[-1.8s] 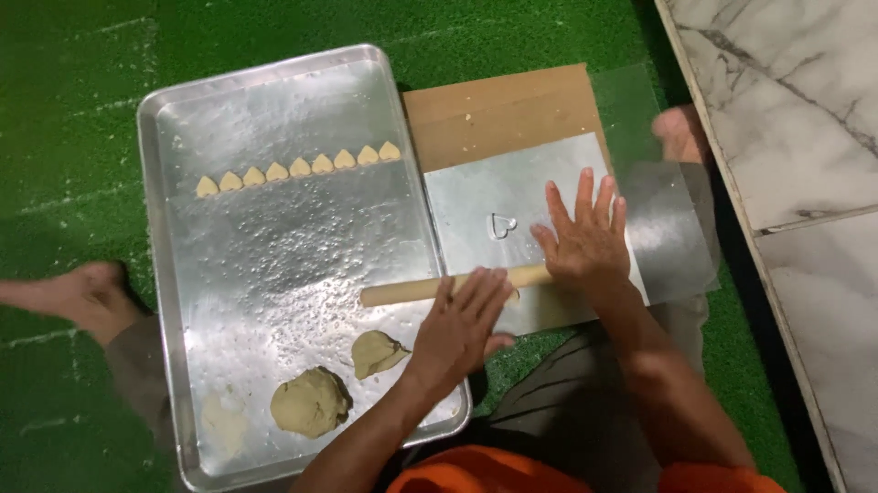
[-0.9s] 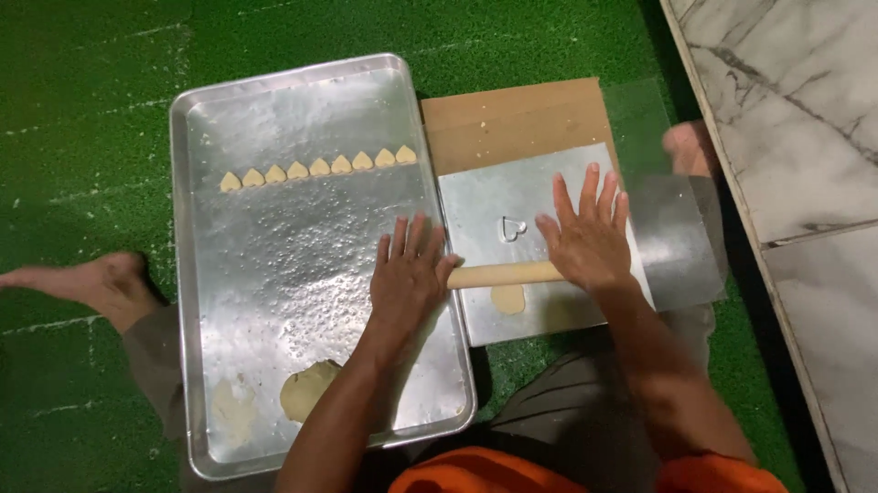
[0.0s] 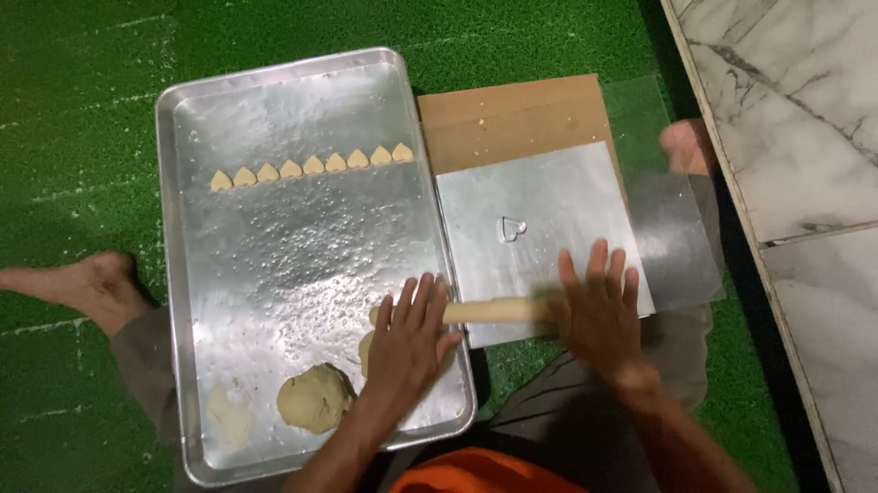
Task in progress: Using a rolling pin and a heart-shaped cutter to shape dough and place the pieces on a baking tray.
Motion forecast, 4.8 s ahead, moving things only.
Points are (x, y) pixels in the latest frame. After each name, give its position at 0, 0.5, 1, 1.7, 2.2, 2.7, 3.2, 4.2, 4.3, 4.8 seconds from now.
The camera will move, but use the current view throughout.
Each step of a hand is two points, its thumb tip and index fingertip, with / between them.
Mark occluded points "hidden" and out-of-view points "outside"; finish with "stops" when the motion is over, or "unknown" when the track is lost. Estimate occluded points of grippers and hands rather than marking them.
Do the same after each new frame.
wooden rolling pin: (497, 311) (501, 267) (497, 291) (504, 299) (514, 284) (511, 291) (504, 330) (498, 366) (500, 369) (510, 363)
small flattened dough piece: (518, 295) (518, 295) (518, 295) (518, 295) (518, 295) (518, 295) (518, 295) (515, 315) (513, 338) (521, 339)
left hand: (460, 327)/(442, 280) (509, 288)/(493, 235) (483, 328)/(469, 277) (500, 353)/(496, 304) (516, 278)/(511, 254) (509, 279)/(508, 263) (494, 348)/(489, 297) (497, 359)/(489, 318) (504, 355)/(496, 312) (512, 349)/(512, 335)
right hand: (552, 289)/(565, 245) (544, 217)/(560, 179) (540, 266)/(559, 221) (549, 291)/(570, 248) (553, 268)/(566, 227) (551, 287)/(566, 240) (551, 359)/(571, 312) (526, 316)/(523, 310) (531, 322)/(522, 327) (533, 318)/(528, 315)

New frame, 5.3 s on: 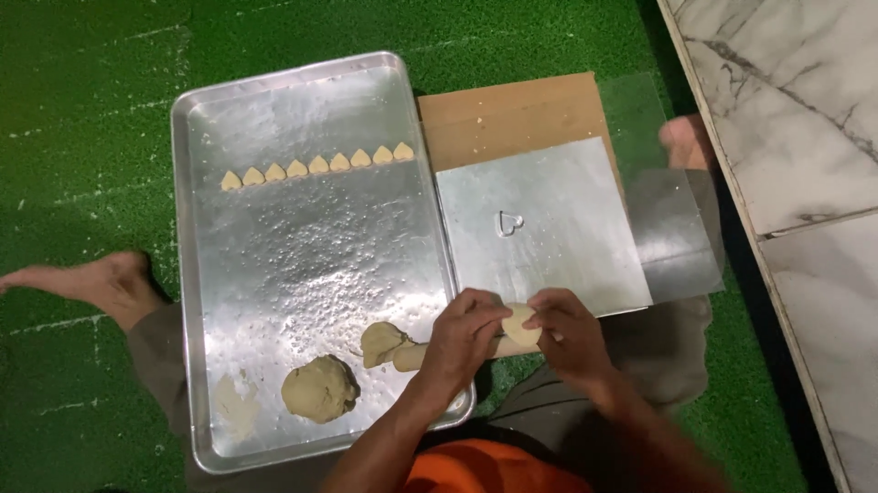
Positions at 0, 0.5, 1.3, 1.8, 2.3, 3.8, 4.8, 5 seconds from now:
wooden rolling pin: (513, 345) (513, 345) (513, 345) (513, 345) (526, 340) (509, 291) (511, 311) (497, 350)
small flattened dough piece: (520, 325) (526, 325) (529, 304) (517, 302) (500, 286) stops
left hand: (501, 319)/(514, 310) (513, 324)/(516, 297) (515, 317)/(519, 299) (514, 311)/(507, 282) (505, 352)/(501, 323) (448, 294)/(434, 260) (430, 323)/(440, 296) (408, 361)/(426, 335)
right hand: (541, 323)/(522, 321) (544, 310)/(541, 302) (530, 309)/(530, 296) (535, 302)/(533, 289) (536, 301)/(525, 293) (561, 340)/(564, 279) (554, 373)/(567, 312) (558, 342)/(557, 313)

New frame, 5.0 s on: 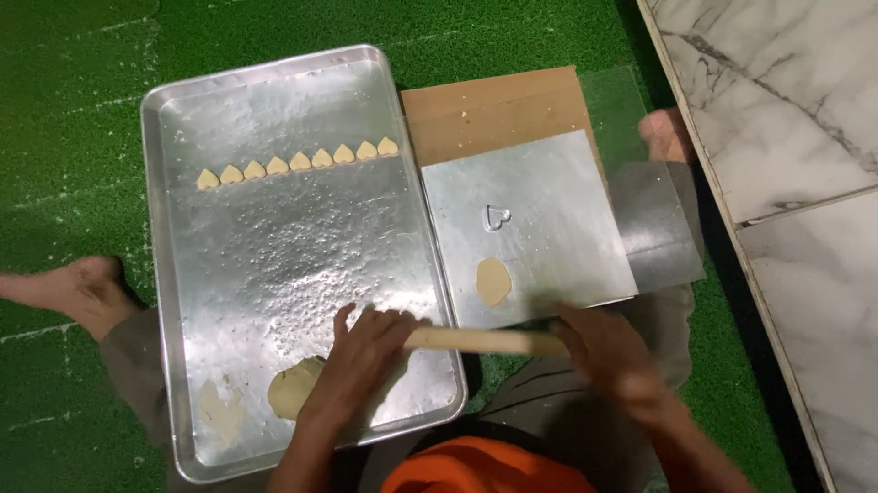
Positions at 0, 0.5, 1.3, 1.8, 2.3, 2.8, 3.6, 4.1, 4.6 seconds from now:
wooden rolling pin: (497, 342) (491, 345) (523, 343) stops
heart-shaped metal cutter: (497, 216) (497, 216) (497, 216) (497, 216) (497, 216) (509, 219) (491, 272) stops
left hand: (409, 354)/(426, 328) (418, 371)/(431, 343) (490, 278)/(493, 278) (485, 278)/(492, 276) (476, 272)/(477, 269) (477, 293)/(477, 283) (481, 287)/(484, 268) (486, 289)/(487, 272) (485, 289)/(483, 278)
right hand: (558, 333)/(556, 305) (509, 279)/(505, 266) (508, 284)/(514, 250) (508, 280)/(511, 243) (526, 237)/(521, 223) (512, 228)/(511, 227) (500, 284)/(499, 286) (509, 281)/(505, 279) (501, 288)/(507, 287)

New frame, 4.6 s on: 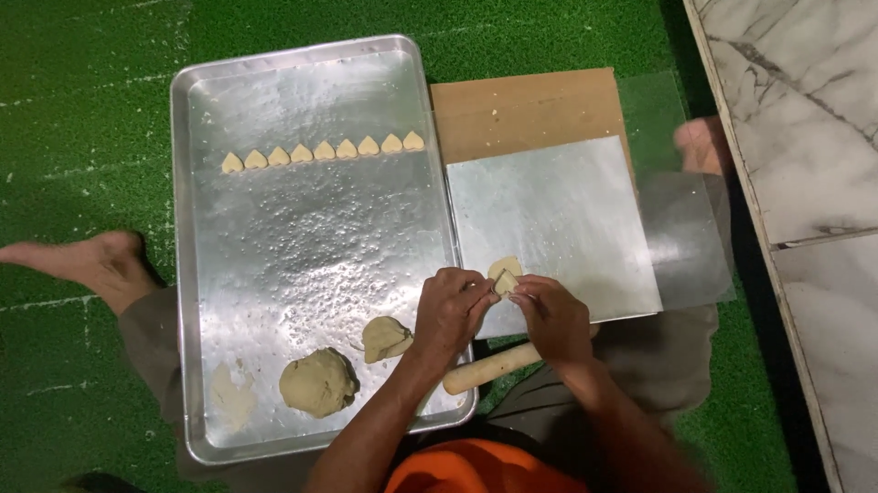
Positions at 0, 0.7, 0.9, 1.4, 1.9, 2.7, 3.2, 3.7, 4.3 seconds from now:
right hand: (513, 293)/(519, 292) (521, 297)/(521, 289) (522, 296)/(522, 290) (513, 290)/(515, 290) (509, 296)/(516, 288) (525, 290)/(522, 286) (517, 295)/(516, 289) (520, 295)/(519, 280) (518, 289)/(505, 276)

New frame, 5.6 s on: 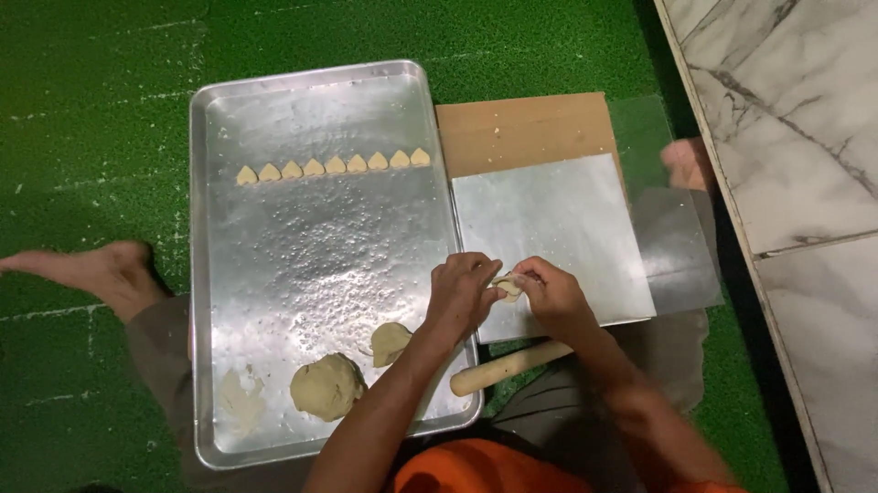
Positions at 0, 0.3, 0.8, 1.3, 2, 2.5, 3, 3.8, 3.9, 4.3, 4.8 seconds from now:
heart-shaped metal cutter: (506, 286) (503, 282) (504, 283) (508, 281) (507, 280) (506, 278) (506, 278) (440, 264) (435, 274) (430, 287) (427, 284)
small flattened dough piece: (509, 290) (507, 289) (508, 290) (505, 292) (510, 310) (541, 298) hidden hidden hidden hidden hidden
left hand: (506, 293)/(501, 270) (503, 287)/(498, 275) (502, 292)/(495, 283) (502, 303)/(492, 290) (503, 320)/(498, 307) (501, 292)/(504, 270) (505, 286)/(503, 286) (443, 274)/(445, 278) (437, 285)/(438, 289) (440, 292)/(440, 287) (488, 275)/(493, 262)
right hand: (514, 281)/(516, 281) (512, 298)/(514, 290) (514, 294)/(515, 281) (519, 296)/(518, 267) (515, 303)/(524, 278) (557, 278)/(553, 262) (517, 295)/(527, 268) (505, 295)/(517, 271) (506, 295)/(516, 271) (507, 295)/(510, 270) (511, 297)/(511, 279)

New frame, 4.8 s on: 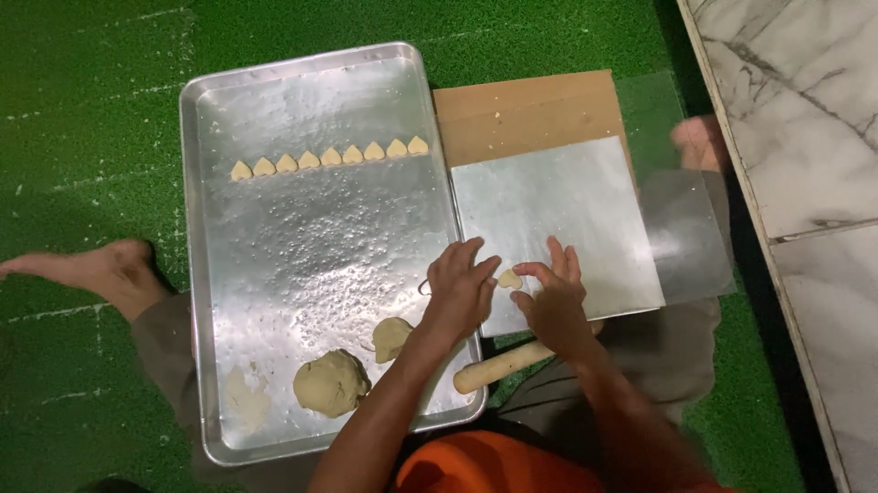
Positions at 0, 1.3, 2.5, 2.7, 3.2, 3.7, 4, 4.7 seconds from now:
heart-shaped dough piece: (509, 279) (492, 291) (212, 171) (222, 170) (228, 172) (221, 172) (220, 170) (214, 163)
left hand: (491, 274)/(497, 261) (493, 312)/(490, 281) (220, 179)/(210, 164) (224, 175)/(216, 160) (226, 180)/(220, 166) (222, 183)/(220, 159) (213, 177)/(216, 164) (211, 238)/(206, 224)
right hand: (516, 296)/(516, 277) (493, 309)/(495, 281) (548, 292)/(549, 279) (558, 288)/(555, 277) (565, 282)/(561, 278) (574, 284)/(568, 276) (584, 283)/(576, 276) (571, 284)/(577, 271)

